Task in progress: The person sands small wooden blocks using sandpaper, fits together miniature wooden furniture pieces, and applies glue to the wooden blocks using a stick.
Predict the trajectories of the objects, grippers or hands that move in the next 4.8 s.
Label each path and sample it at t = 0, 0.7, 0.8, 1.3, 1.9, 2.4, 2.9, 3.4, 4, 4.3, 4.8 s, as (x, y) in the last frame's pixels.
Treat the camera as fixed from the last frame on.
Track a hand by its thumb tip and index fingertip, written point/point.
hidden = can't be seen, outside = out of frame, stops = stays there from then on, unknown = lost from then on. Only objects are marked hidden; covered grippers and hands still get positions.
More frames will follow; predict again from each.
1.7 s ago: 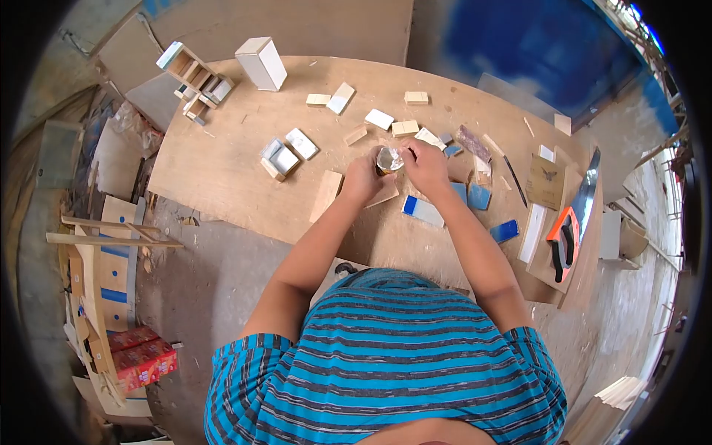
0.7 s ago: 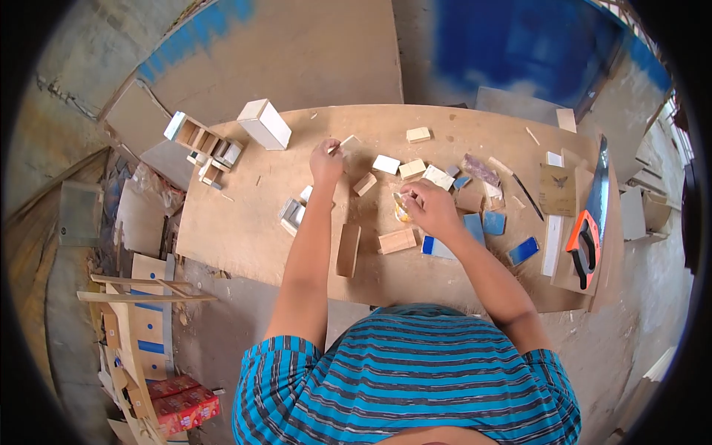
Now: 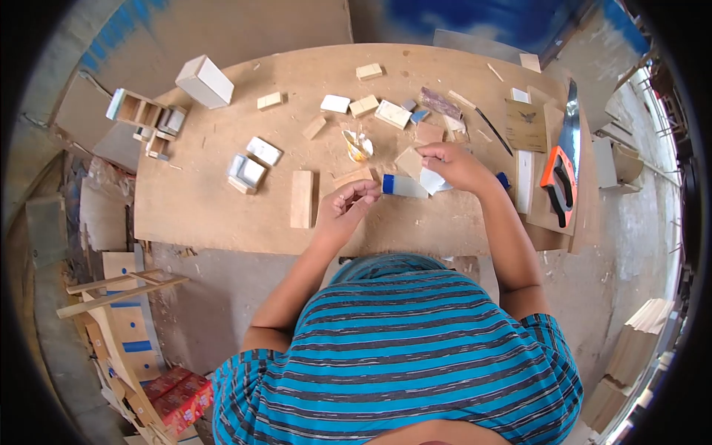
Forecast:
small yellow and white glue cup: (358, 148) (358, 148) (358, 148) (358, 148) (358, 148) (356, 147) (356, 145) (353, 153) (353, 153) (358, 150) (359, 171)
glue-coated wooden stick: (354, 145) (354, 145) (354, 145) (354, 145) (354, 145) (352, 141) (366, 140) (389, 130) (374, 140) (367, 156) (371, 158)
half white, half bare wooden block: (421, 170) (405, 183) (406, 186) (405, 186) (452, 145) stops
left hand: (371, 196)/(374, 185) (382, 220)/(373, 184) (383, 220)/(373, 184) (385, 224)/(373, 184) (341, 219)/(334, 189) (369, 163)/(346, 130) (367, 162)/(346, 140) (323, 192)/(295, 165) (367, 172)/(327, 135) (372, 164)/(351, 135) (373, 171)/(359, 146)
right hand: (418, 165)/(410, 159) (418, 198)/(408, 174) (419, 199)/(407, 175) (427, 204)/(418, 163) (452, 154)/(460, 123) (351, 136)/(355, 127) (371, 130)/(368, 133) (420, 112)/(410, 119) (392, 130)/(388, 129) (378, 166)/(373, 158) (383, 169)/(380, 159)

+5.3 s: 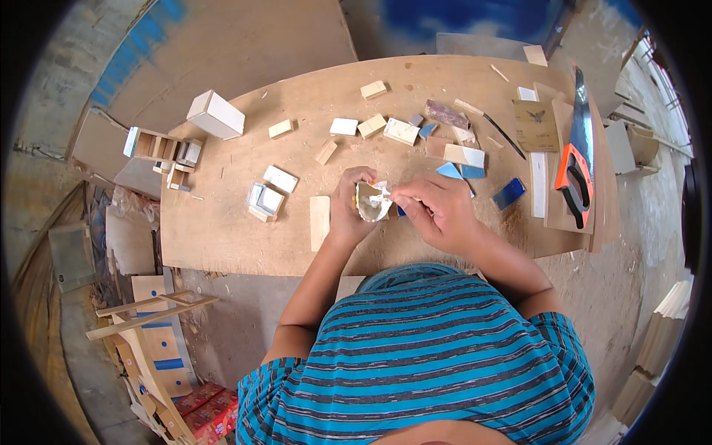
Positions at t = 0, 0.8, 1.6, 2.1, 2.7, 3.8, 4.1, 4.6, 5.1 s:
small yellow and white glue cup: (372, 201) (373, 200) (373, 187) (375, 183) (375, 172) (360, 162) stops
glue-coated wooden stick: (383, 197) (406, 198) (408, 177) (402, 178) (404, 158) (486, 167) (472, 187) (415, 199) (407, 192)
blue and grey painted wooden block: (402, 210) (402, 210) (402, 210) (402, 210) (402, 210) (431, 193) (389, 178) (374, 190) (377, 193)
left hand: (390, 200)/(368, 178) (384, 201)/(369, 179) (388, 194)/(371, 169) (383, 188)/(371, 165) (388, 181)/(371, 158) (428, 210)/(421, 182) (363, 171)/(390, 160) (342, 186)/(372, 174) (349, 186)/(381, 179)
right hand: (401, 199)/(398, 195) (428, 180)/(420, 188) (438, 155)/(427, 163) (423, 159)/(415, 167) (436, 140)/(425, 147) (525, 158)/(514, 157) (518, 170)/(504, 171) (471, 193)/(452, 190) (461, 197)/(446, 191)

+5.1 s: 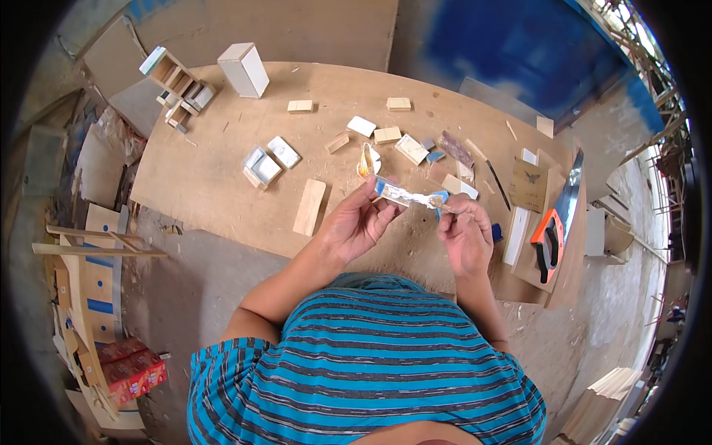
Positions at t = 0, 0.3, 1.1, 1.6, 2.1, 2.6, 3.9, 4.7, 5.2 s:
glue-coated wooden stick: (418, 199) (418, 200) (415, 199) (419, 197) (385, 197) (380, 205) hidden (357, 160) (357, 160)
blue and grey painted wooden block: (390, 191) (390, 190) (387, 186) (367, 189) (355, 193) (345, 187) (303, 204) (325, 186) (312, 182)
long plain wooden block: (309, 207) (309, 207) (309, 207) (309, 207) (309, 207) (309, 207) (309, 207) (290, 189) (286, 191)
left hand: (365, 176)/(394, 181) (366, 175)/(394, 181) (365, 173)/(395, 180) (348, 175)/(382, 182) (336, 181)/(368, 186) (331, 178)/(358, 183) (311, 197)/(314, 164) (283, 210)/(273, 187) (285, 210)/(274, 194)
right hand: (465, 217)/(454, 208) (458, 220)/(447, 211) (455, 217)/(443, 211) (468, 205)/(453, 200) (423, 212)/(411, 208) (410, 234)/(398, 227) (328, 199)/(313, 177) (349, 198)/(349, 183) (335, 191)/(334, 178)

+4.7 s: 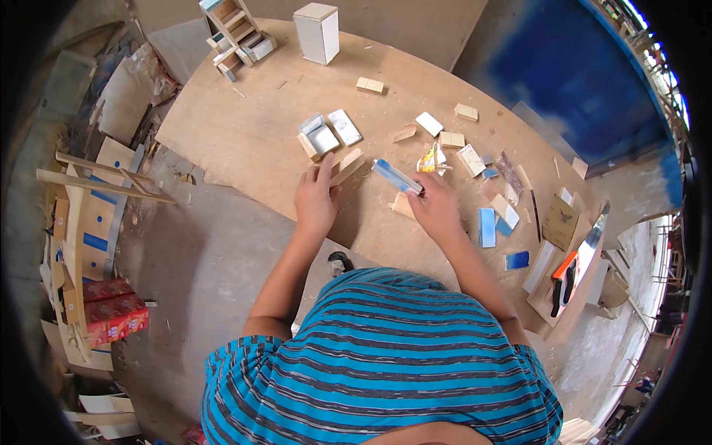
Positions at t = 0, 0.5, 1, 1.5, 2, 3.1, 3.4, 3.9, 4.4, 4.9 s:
blue and grey painted wooden block: (397, 177) (379, 169) (373, 165) (374, 171) (382, 170) (374, 171) (374, 170) (386, 161) (385, 161) (383, 169)
long plain wooden block: (346, 168) (340, 169) (342, 169) (300, 171) (317, 164) (344, 171) (350, 171) (342, 172) (340, 167) (347, 168)
left hand: (335, 188)/(331, 162) (336, 188)/(328, 169) (337, 190)/(331, 170) (297, 185)/(310, 169) (310, 183)/(307, 166) (339, 195)/(332, 179) (348, 195)/(340, 179) (328, 184)/(330, 167) (326, 185)/(333, 169) (335, 194)/(337, 168)
right hand: (411, 194)/(415, 180) (394, 182)/(396, 169) (383, 176)/(383, 163) (382, 181)/(386, 165) (389, 179)/(390, 164) (378, 184)/(383, 174) (377, 182)/(382, 171) (388, 172)/(393, 160) (388, 174)/(393, 159) (391, 179)/(390, 166)

